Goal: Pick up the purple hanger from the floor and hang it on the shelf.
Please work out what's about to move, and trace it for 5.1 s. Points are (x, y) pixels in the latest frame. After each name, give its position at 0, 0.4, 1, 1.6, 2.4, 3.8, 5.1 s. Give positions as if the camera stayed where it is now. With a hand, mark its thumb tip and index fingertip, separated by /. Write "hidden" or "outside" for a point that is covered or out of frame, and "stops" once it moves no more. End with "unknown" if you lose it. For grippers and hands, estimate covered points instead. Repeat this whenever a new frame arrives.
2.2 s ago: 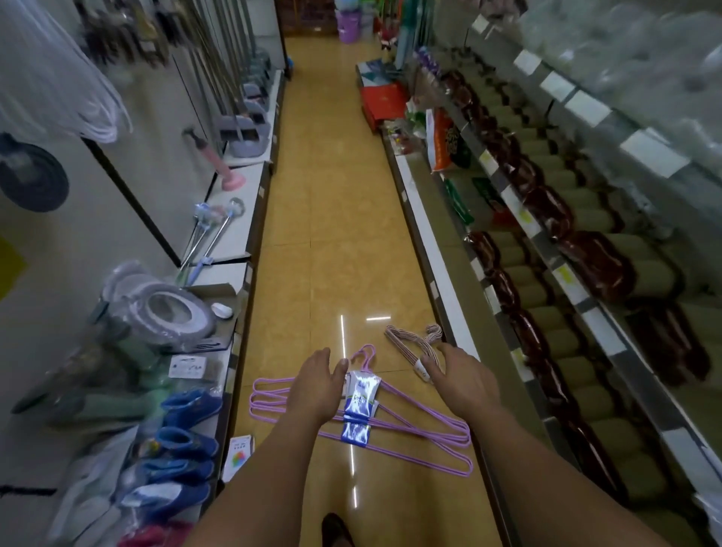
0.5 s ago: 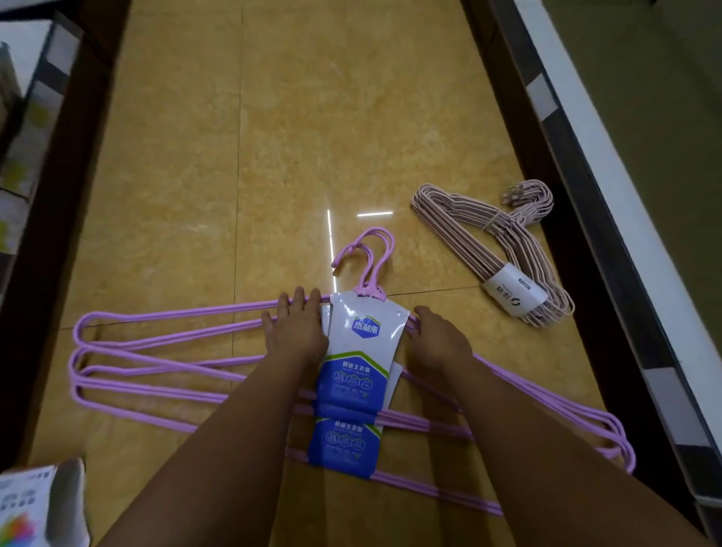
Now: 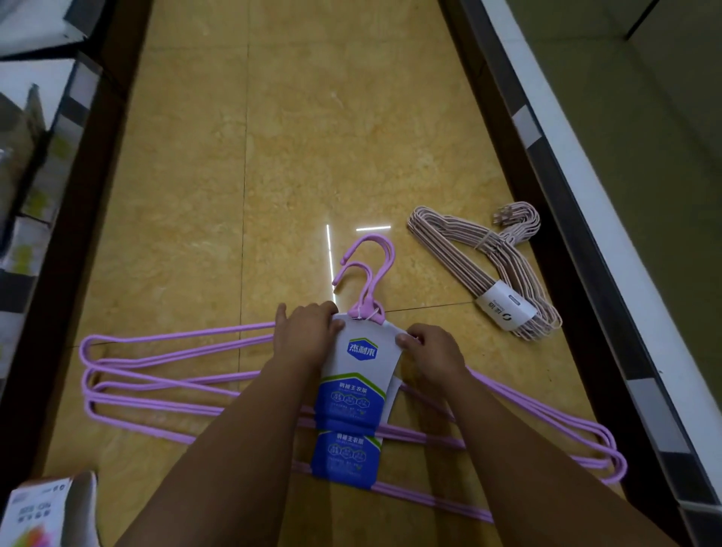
left hand: (340, 313)/(335, 314) (315, 300)/(305, 301) unknown
right hand: (397, 332)/(397, 343) (403, 325)/(416, 343) unknown

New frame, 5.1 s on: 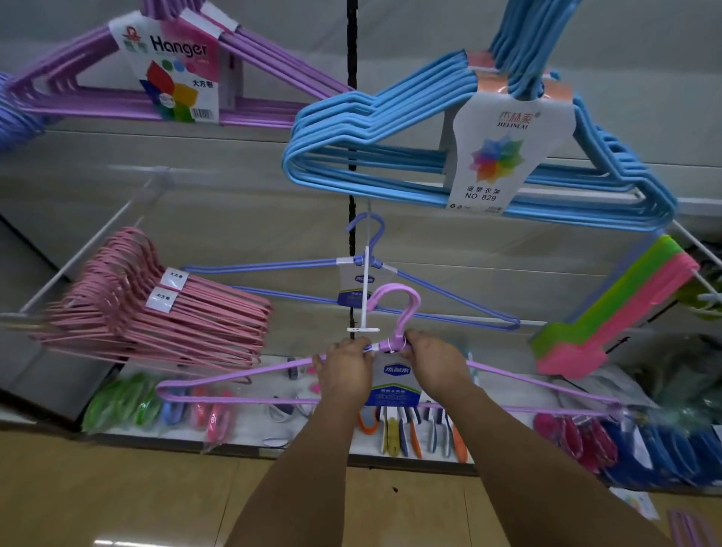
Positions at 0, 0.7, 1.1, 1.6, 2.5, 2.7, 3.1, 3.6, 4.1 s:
purple hanger with blue-white label: (394, 378) (392, 362) (392, 366) (419, 380) (451, 368) (431, 353) (402, 323) (387, 311) (366, 310)
left hand: (369, 347)/(368, 339) (367, 334)/(364, 333) (368, 334)/(363, 341) (396, 348)/(397, 339) (431, 332)/(433, 319) (411, 319)/(413, 306) (382, 291)/(386, 289) (365, 277)/(367, 278) (351, 276)/(352, 271)
right hand: (400, 343)/(400, 339) (403, 330)/(402, 324) (400, 332)/(401, 326) (431, 353)/(432, 341) (473, 359)/(472, 353) (454, 354)/(450, 344) (415, 296)/(417, 295) (396, 284)/(397, 285) (382, 282)/(382, 282)

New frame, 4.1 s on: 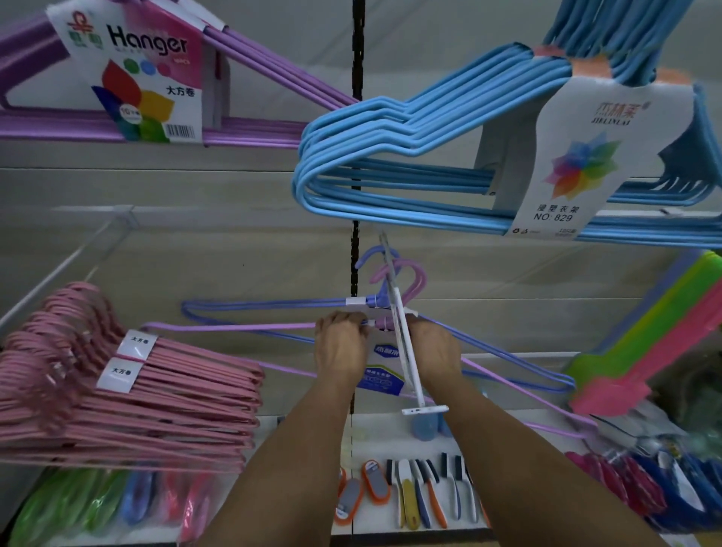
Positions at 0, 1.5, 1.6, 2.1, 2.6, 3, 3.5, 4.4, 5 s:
purple hanger with blue-white label: (384, 361) (385, 339) stops
left hand: (364, 321)/(363, 314) (363, 319)/(356, 297) (365, 330)/(359, 309) (459, 398)/(437, 372) (633, 495)/(594, 447) outside unknown
right hand: (404, 327)/(402, 326) (406, 310)/(413, 301) (421, 316)/(426, 304) (542, 382)/(543, 366) outside outside unknown

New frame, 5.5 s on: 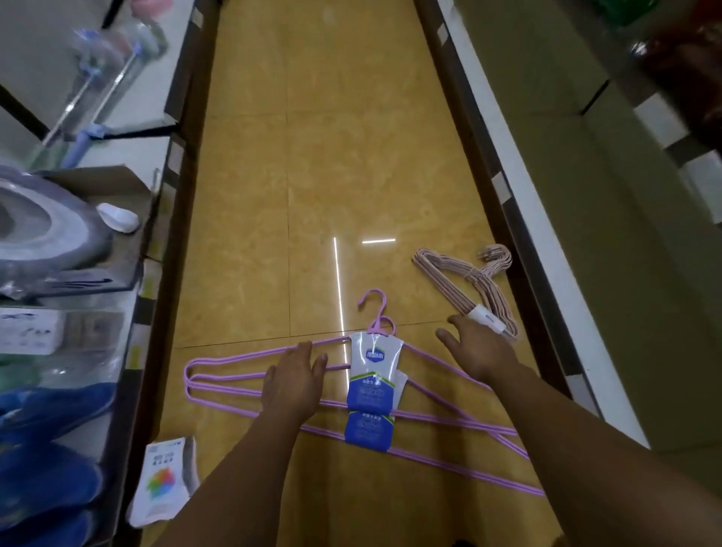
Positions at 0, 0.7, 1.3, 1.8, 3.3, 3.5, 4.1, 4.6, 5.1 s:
purple hanger with blue-white label: (372, 372) (372, 373) (373, 373) (348, 355) hidden hidden hidden hidden hidden
left hand: (323, 352)/(310, 340) (340, 346)/(333, 330) (341, 344)/(344, 345) (292, 319)/(296, 321) unknown
right hand: (436, 325)/(447, 314) (401, 347)/(408, 338) (404, 348)/(404, 355) (399, 339)/(399, 340) unknown

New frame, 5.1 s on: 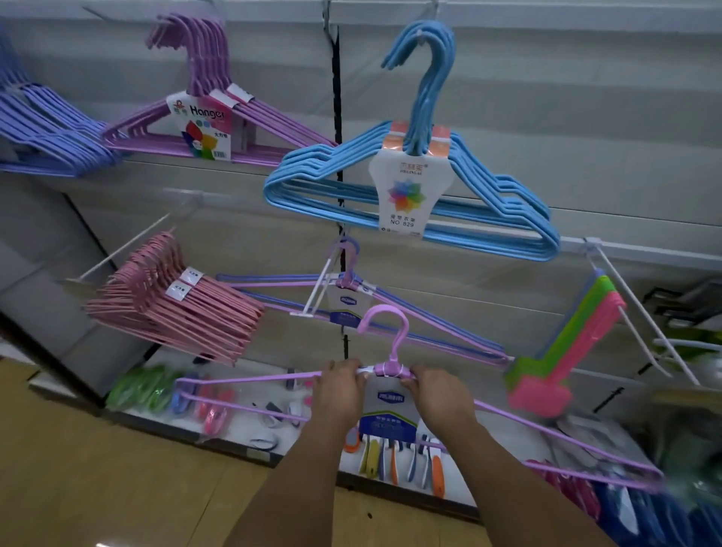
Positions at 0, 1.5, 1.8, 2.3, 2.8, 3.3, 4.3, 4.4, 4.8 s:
purple hanger with blue-white label: (389, 408) (373, 334) (355, 323) (343, 315) (343, 313) (343, 299) stops
left hand: (363, 370)/(364, 369) (359, 312)/(360, 313) (344, 299)/(344, 300) (325, 295)/(331, 293) (328, 293)/(328, 274) (333, 286)/(336, 270) (333, 287)/(338, 267) (330, 290)/(334, 271) (331, 326)/(325, 315)
right hand: (402, 370)/(411, 376) (389, 323)/(390, 323) (372, 310)/(371, 306) (356, 303)/(358, 301) (357, 300)/(367, 294) (358, 292)/(370, 274) (358, 289)/(374, 269) (358, 291)/(377, 273) (377, 318)/(396, 305)

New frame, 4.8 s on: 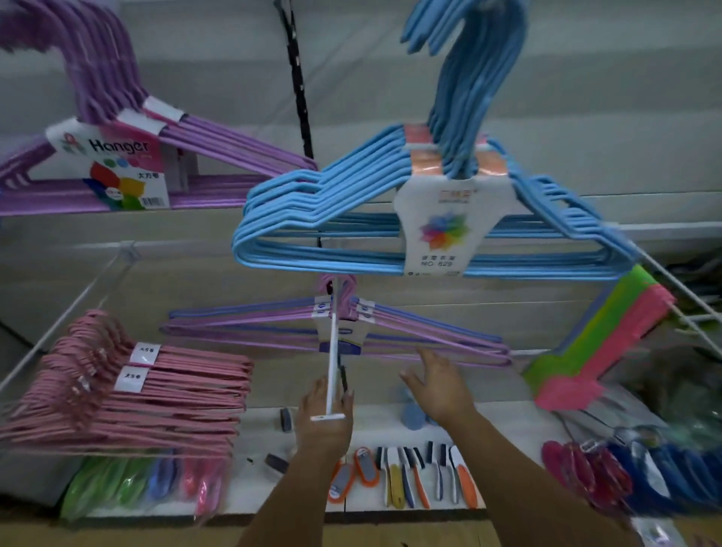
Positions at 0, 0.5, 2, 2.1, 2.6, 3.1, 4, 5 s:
left hand: (346, 388)/(332, 371) (471, 419)/(452, 384) outside outside outside outside outside outside
right hand: (401, 367)/(416, 342) (547, 450)/(575, 423) unknown

